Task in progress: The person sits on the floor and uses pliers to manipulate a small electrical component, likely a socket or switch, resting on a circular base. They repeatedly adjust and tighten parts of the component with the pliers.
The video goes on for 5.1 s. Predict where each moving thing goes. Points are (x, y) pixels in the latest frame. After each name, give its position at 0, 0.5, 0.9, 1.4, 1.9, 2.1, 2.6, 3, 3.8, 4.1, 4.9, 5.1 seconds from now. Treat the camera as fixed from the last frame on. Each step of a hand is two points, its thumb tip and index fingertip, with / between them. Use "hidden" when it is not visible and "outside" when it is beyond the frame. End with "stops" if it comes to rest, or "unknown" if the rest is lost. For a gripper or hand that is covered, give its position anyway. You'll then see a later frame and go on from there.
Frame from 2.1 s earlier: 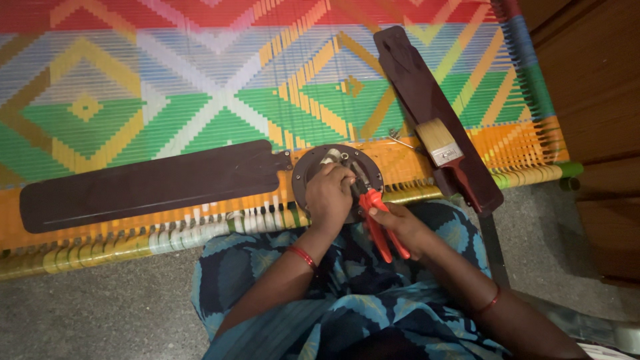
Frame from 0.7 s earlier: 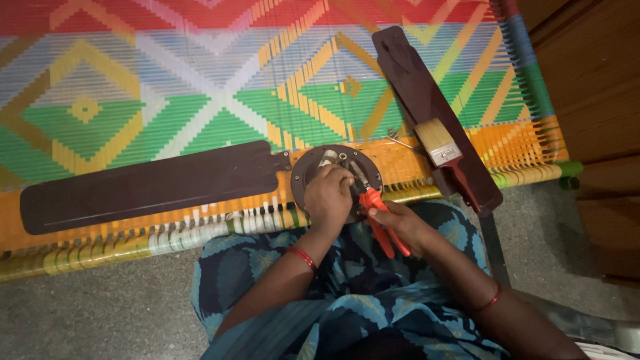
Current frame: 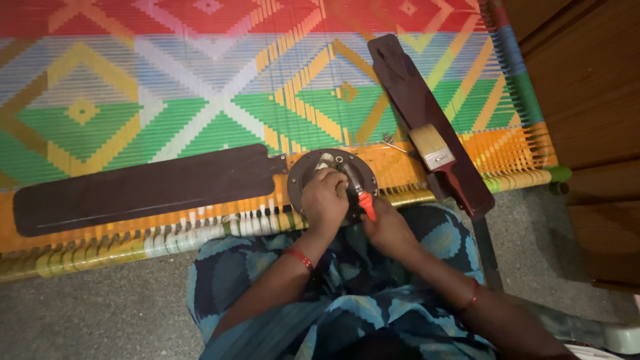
left hand: (344, 180)/(344, 179) (332, 175)/(335, 167) (337, 175)/(340, 171) (346, 184)/(346, 180) stops
right hand: (362, 216)/(371, 202) (370, 210)/(361, 214) (369, 214)/(364, 216) (356, 213)/(364, 194) (374, 210)/(360, 211) (373, 210)/(362, 212) (367, 212)/(362, 214) (359, 217)/(369, 200) (370, 210)/(364, 209) (368, 210)/(363, 213) (370, 211)/(365, 206) (373, 207)/(363, 207)

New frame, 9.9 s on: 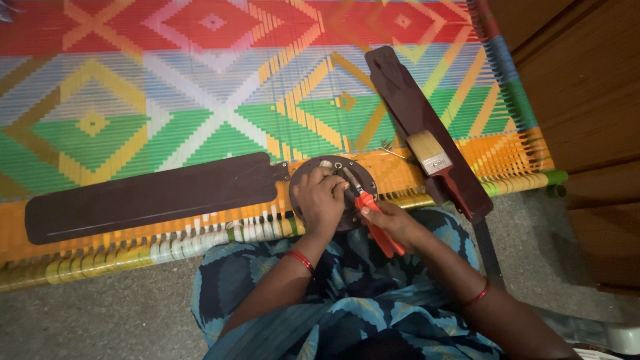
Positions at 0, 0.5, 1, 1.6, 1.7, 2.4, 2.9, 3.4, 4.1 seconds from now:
red-handled pliers: (367, 204) (365, 205) (367, 203) (366, 205) (370, 206) (398, 187) (389, 175) (387, 183) (389, 180)
left hand: (344, 182)/(342, 184) (343, 185)/(341, 185) (343, 185)/(344, 184) (344, 184)/(344, 183) (341, 185)/(343, 183) (344, 196)/(343, 192) (340, 192)/(337, 191) (331, 186)/(331, 186) (335, 194)/(331, 189)
right hand: (363, 209)/(363, 218) (357, 218)/(371, 207) (361, 214)/(365, 214) (358, 210)/(357, 213) (368, 209)/(361, 215) (391, 195)/(394, 190) (386, 186)/(393, 176) (376, 193)/(386, 186) (342, 188)/(340, 190)

